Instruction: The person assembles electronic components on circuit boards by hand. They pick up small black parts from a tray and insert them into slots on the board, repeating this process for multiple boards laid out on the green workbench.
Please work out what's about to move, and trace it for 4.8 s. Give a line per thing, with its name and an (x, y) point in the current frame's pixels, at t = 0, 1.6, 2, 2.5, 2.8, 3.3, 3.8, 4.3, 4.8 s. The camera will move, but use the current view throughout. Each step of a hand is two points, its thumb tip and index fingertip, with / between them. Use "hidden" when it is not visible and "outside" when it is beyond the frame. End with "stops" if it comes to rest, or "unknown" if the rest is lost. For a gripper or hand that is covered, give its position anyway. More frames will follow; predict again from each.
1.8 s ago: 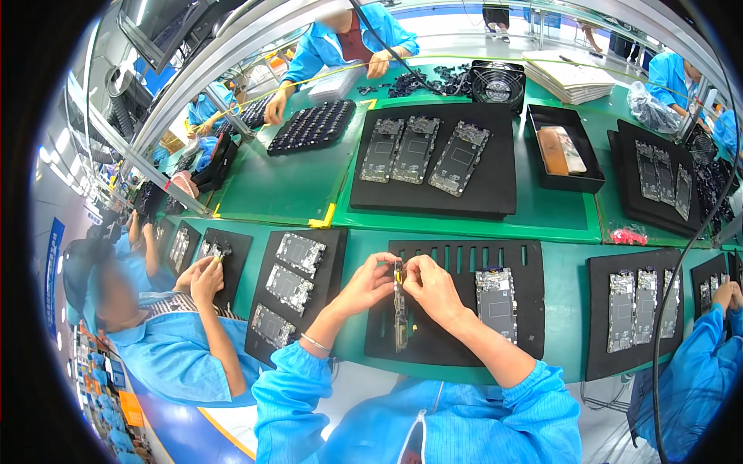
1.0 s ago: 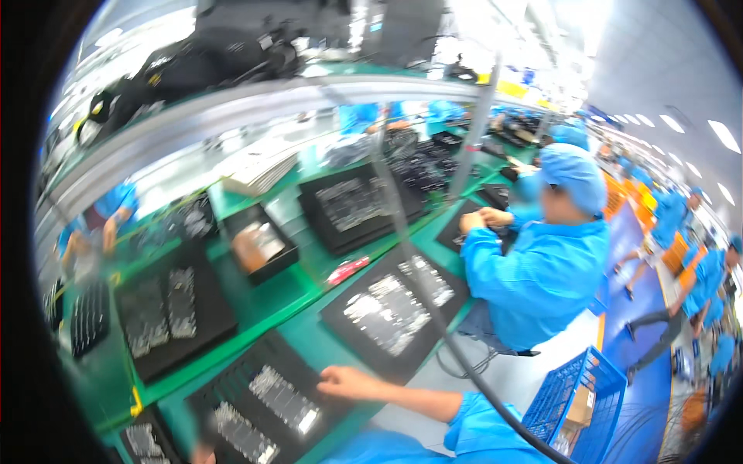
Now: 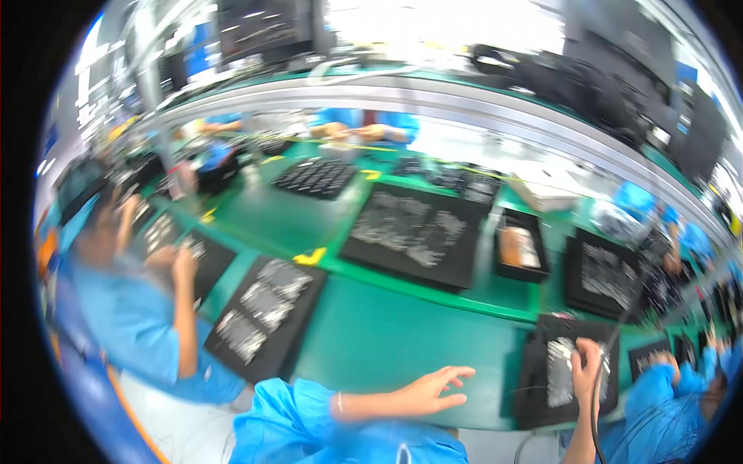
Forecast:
black foam tray: (267, 316) (412, 351) (418, 350) stops
phone circuit board: (284, 278) (372, 337) (381, 340) (394, 347) (395, 348) (378, 339) stops
phone circuit board: (265, 306) (265, 306) (265, 306) (265, 306) (265, 306) (265, 306) (421, 343) (433, 355) (433, 353)
left hand: (463, 401)/(470, 371) (386, 336)/(391, 306) (379, 336)/(381, 307) (384, 353)/(389, 330) (384, 356)/(390, 333) (385, 327)/(388, 300) (430, 329)/(434, 307) (428, 352)/(436, 332) (426, 357)/(434, 338)
right hand: (575, 357)/(579, 345) (409, 385)/(406, 371) (408, 332)/(407, 324) (408, 348)/(411, 339) (406, 350)/(412, 343) (421, 329)/(425, 319) (454, 326)/(455, 318) (444, 347)/(448, 340) (443, 350)/(446, 345)

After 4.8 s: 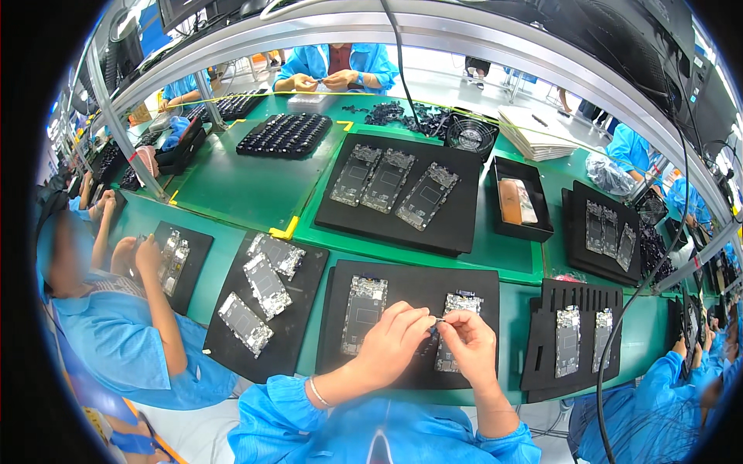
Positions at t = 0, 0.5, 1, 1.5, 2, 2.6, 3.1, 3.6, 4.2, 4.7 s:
phone circuit board: (431, 333) (420, 320) (413, 313) stops
phone circuit board: (457, 331) (457, 331) (458, 336) (468, 344) (462, 337) (476, 346) (477, 349) (466, 346) stops
left hand: (423, 336)/(432, 318) (433, 300)/(438, 272) (469, 317)/(472, 289) (467, 333)/(475, 306) (458, 340)/(463, 319) (463, 348)/(471, 327) (466, 348)/(472, 334) (457, 354)/(462, 339) (455, 354)/(462, 344) (455, 359)/(464, 349)
right hand: (441, 327)/(444, 321) (484, 303)/(486, 295) (498, 302)/(495, 293) (489, 320)/(488, 314) (472, 327)/(477, 321) (486, 335)/(489, 329) (487, 341)/(490, 332) (471, 348)/(479, 340) (471, 351)/(478, 344) (475, 358)/(484, 349)

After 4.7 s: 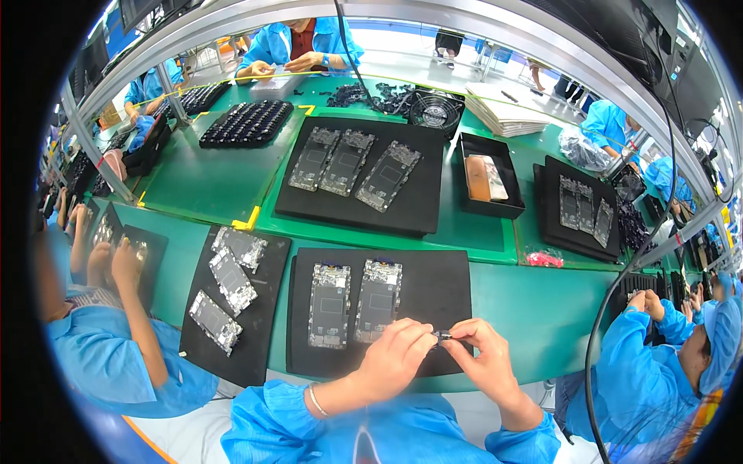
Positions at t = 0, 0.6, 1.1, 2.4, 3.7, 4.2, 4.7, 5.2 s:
black foam tray: (381, 313) (381, 313) (381, 313) (381, 313) (381, 313) (381, 313) (379, 312) (511, 328)
phone circuit board: (329, 305) (329, 305) (329, 305) (329, 305) (322, 321) (323, 321) (332, 311) (486, 327)
phone circuit board: (378, 299) (378, 299) (378, 299) (367, 319) (374, 307) (374, 307) (375, 306) (516, 321)
phone circuit board: (439, 338) (439, 341) (433, 342) (425, 315) (425, 315) (425, 315) (423, 317) (546, 327)
left hand: (425, 346)/(432, 337) (426, 349)/(434, 340) (423, 347)/(428, 334) (371, 313)/(377, 281) (321, 310)/(323, 275) (322, 313)/(325, 278) (302, 323)/(292, 300) (459, 352)/(454, 321)
right hand: (446, 344)/(454, 335) (446, 347)/(455, 340) (448, 336)/(444, 330) (393, 288)/(390, 287) (344, 282)/(342, 283) (342, 283)/(340, 283) (470, 308)/(467, 308) (566, 314)/(563, 318)

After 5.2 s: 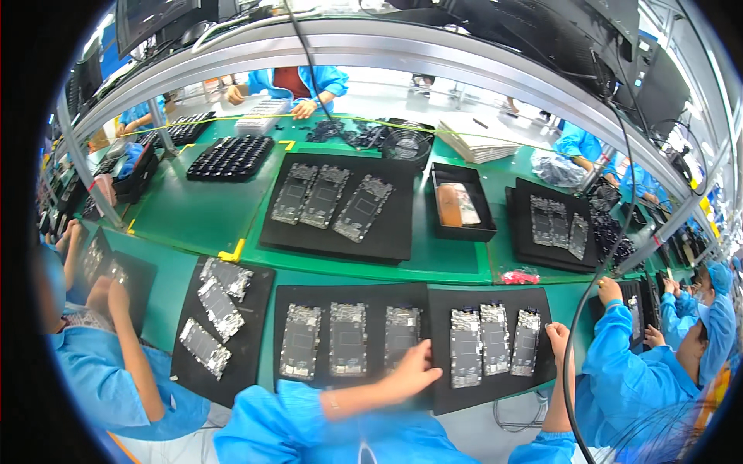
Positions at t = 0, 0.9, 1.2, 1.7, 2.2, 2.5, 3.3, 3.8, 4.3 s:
black foam tray: (491, 346) (515, 343) stops
phone circuit board: (466, 347) (494, 346) stops
phone circuit board: (496, 339) (520, 337) stops
phone circuit board: (526, 342) (547, 341) stops
phone circuit board: (301, 341) (301, 345) (310, 347) (324, 345) (322, 348) (306, 344) (303, 336) stops
phone circuit board: (348, 339) (348, 339) (348, 339) (348, 339) (348, 339) (348, 339) (361, 351) (368, 356) (352, 342)
left hand: (441, 372)/(434, 343) (314, 332)/(306, 306) (314, 343)/(302, 318) (323, 355)/(315, 335) (324, 357)/(316, 341) (323, 323)/(313, 297) (358, 354)/(356, 328) (359, 362)/(360, 342) (399, 327)/(394, 288)
right hand: (548, 329)/(546, 333) (403, 329)/(401, 318) (328, 329)/(324, 322) (335, 345)/(337, 336) (332, 348)/(336, 341) (365, 328)/(367, 318) (378, 342)/(379, 334) (378, 352)/(382, 345) (437, 328)/(436, 320)

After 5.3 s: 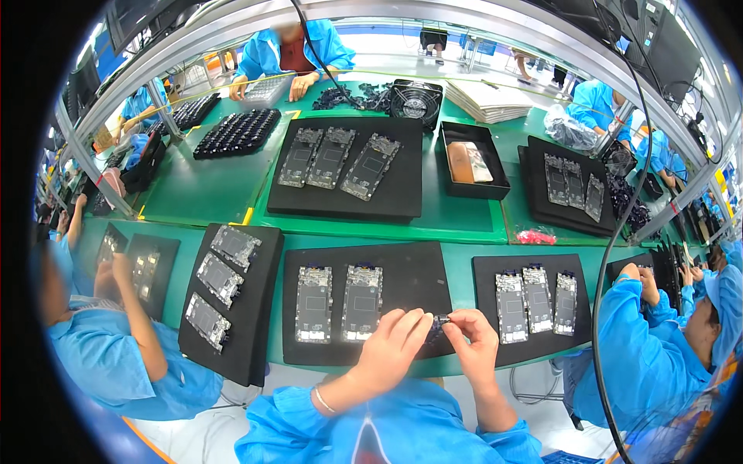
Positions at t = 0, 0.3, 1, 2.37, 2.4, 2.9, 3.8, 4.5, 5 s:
black foam tray: (367, 304) (367, 304) (367, 304) (367, 304) (367, 304) (367, 304) (367, 304) (380, 313) (526, 290)
phone circuit board: (313, 304) (313, 304) (313, 304) (313, 304) (313, 304) (321, 313) (315, 321) (324, 323) (505, 294)
phone circuit board: (361, 303) (361, 303) (361, 303) (357, 326) (357, 326) (359, 306) (359, 306) (370, 317) (536, 291)
phone circuit board: (434, 329) (434, 330) (427, 329) (423, 306) (423, 306) (423, 306) (423, 306) (429, 316) (571, 293)
left hand: (420, 339)/(429, 319) (416, 342)/(431, 316) (413, 330)/(420, 308) (354, 315)/(356, 287) (355, 315)/(357, 287) (328, 305)/(328, 268) (316, 316)/(315, 284) (291, 334)/(287, 311) (478, 306)/(466, 277)
right hand: (442, 328)/(450, 318) (442, 328)/(450, 321) (440, 317)/(437, 311) (376, 294)/(376, 293) (377, 293)/(377, 293) (392, 283)/(390, 285) (333, 288)/(333, 289) (458, 304)/(452, 306) (596, 285)/(596, 284)

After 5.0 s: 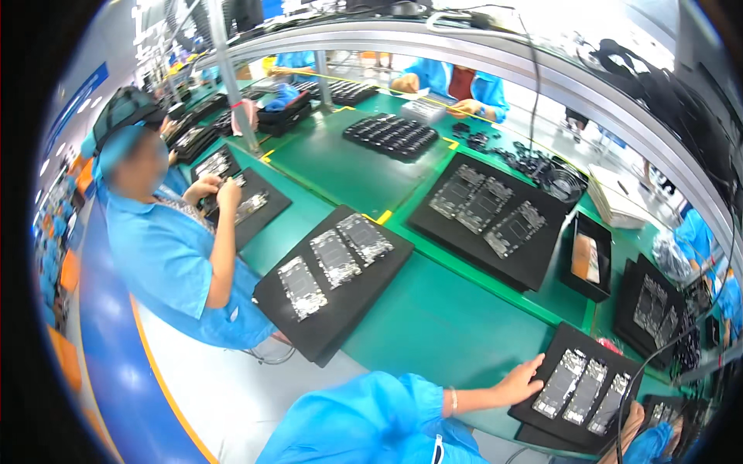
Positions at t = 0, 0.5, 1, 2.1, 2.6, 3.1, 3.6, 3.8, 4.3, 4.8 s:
black foam tray: (333, 282) (334, 281) (414, 326) (440, 325) stops
phone circuit board: (365, 238) (363, 237) (369, 287) (388, 297) (409, 330) (427, 336) (428, 345) (438, 349) (401, 306) (401, 306)
phone circuit board: (334, 258) (336, 261) (394, 316) (430, 320) (457, 324) (457, 324) (457, 324) (457, 324) (457, 324) (457, 337)
phone circuit board: (301, 288) (305, 290) (433, 352) (473, 350) (504, 329) stops
left hand: (540, 383)/(542, 355) (281, 269)/(275, 272) (396, 386)/(397, 389) (404, 288)/(410, 260) (415, 324)/(418, 296) (418, 344)/(424, 322) (418, 350)/(427, 332) (428, 355)/(433, 341) (454, 306)/(458, 269) (458, 331)/(469, 304)
right hand: (629, 407)/(629, 405) (569, 384)/(569, 381) (587, 350)/(589, 351) (388, 359)/(397, 333) (442, 342)/(445, 325) (436, 342)/(438, 335) (433, 347)/(440, 340) (443, 350)/(448, 341) (482, 333)/(482, 325) (480, 329)/(483, 318)

